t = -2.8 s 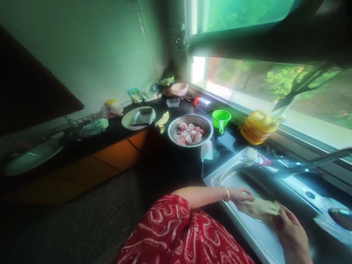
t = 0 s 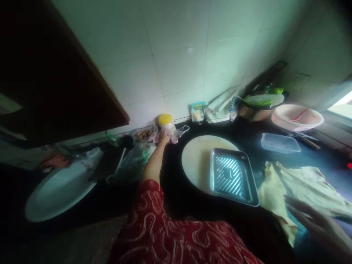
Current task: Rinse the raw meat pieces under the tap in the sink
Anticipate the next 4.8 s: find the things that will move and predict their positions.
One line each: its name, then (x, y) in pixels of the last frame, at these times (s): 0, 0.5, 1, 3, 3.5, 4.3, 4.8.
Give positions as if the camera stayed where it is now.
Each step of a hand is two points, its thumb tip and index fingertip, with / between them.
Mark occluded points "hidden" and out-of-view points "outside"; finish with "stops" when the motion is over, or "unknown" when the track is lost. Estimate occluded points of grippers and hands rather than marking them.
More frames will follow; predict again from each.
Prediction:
thin translucent plastic bag: (172, 134) (170, 131) (179, 134) hidden hidden hidden hidden
left hand: (169, 135)/(167, 131) (164, 119)/(167, 121) (176, 58)/(191, 45) unknown

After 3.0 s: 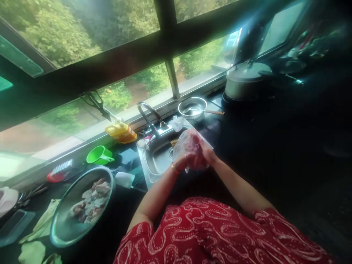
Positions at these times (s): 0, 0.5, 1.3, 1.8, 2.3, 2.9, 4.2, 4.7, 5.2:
thin translucent plastic bag: hidden (191, 137) (181, 124) (177, 123) (195, 119) (209, 132) stops
small raw meat piece: hidden hidden hidden (187, 148) (178, 146) (178, 146) (179, 142) (175, 145) (177, 148)

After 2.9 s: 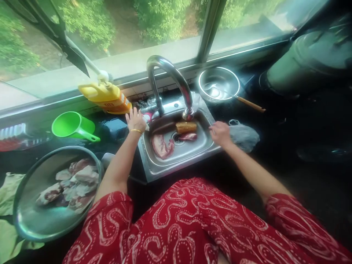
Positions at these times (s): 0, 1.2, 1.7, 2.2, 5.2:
large raw meat piece: (162, 147) (162, 147) (162, 147) (162, 147) (176, 148)
right hand: (212, 130)/(210, 128) (192, 127)/(187, 128) (183, 126)/(179, 128) (184, 130)/(184, 130) (185, 131)/(184, 131)

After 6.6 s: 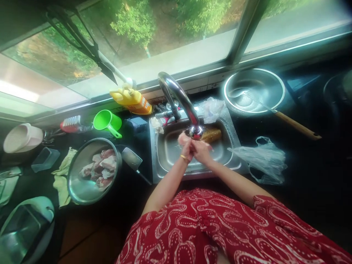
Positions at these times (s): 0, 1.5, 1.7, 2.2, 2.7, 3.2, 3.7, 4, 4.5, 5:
large raw meat piece: (186, 141) (202, 145) (202, 145) (202, 146) (200, 142) (201, 148) (201, 142) (202, 143) (210, 155) (197, 150)
left hand: (191, 140)/(192, 141) (199, 148)/(200, 148) (199, 147)/(199, 147) (190, 145)/(190, 147) (190, 148)/(190, 149) (191, 146)/(195, 146) (193, 150)/(195, 150) (195, 145)/(198, 144) (206, 150)/(209, 144) (185, 144)/(196, 144)
right hand: (192, 149)/(188, 143) (203, 142)/(204, 142) (203, 142)/(204, 142) (206, 143)/(205, 140) (204, 138)/(204, 135) (205, 145)/(203, 141) (204, 141)/(205, 137) (204, 143)/(204, 140) (213, 149)/(205, 146) unknown

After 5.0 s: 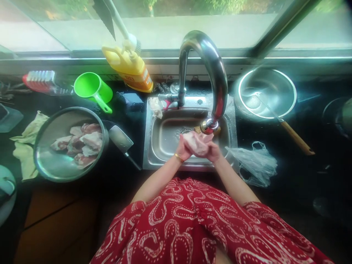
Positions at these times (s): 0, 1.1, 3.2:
large raw meat piece: (196, 143) (182, 141) (193, 137)
left hand: (186, 134)/(196, 136) (182, 143)/(188, 137) (187, 147)/(187, 137)

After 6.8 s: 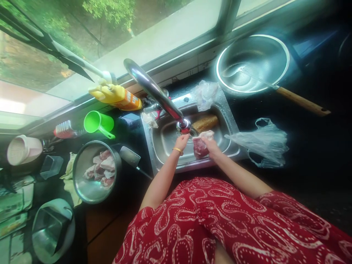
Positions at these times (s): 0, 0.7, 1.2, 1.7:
large raw meat piece: (201, 146) (197, 145) (189, 142) (186, 146)
left hand: (190, 135)/(190, 137) (191, 134)/(192, 136) (189, 148)/(189, 144) (184, 147)/(184, 142)
right hand: (200, 137)/(202, 137) (197, 138)/(200, 133) (186, 133)/(188, 136) (196, 132)/(198, 132)

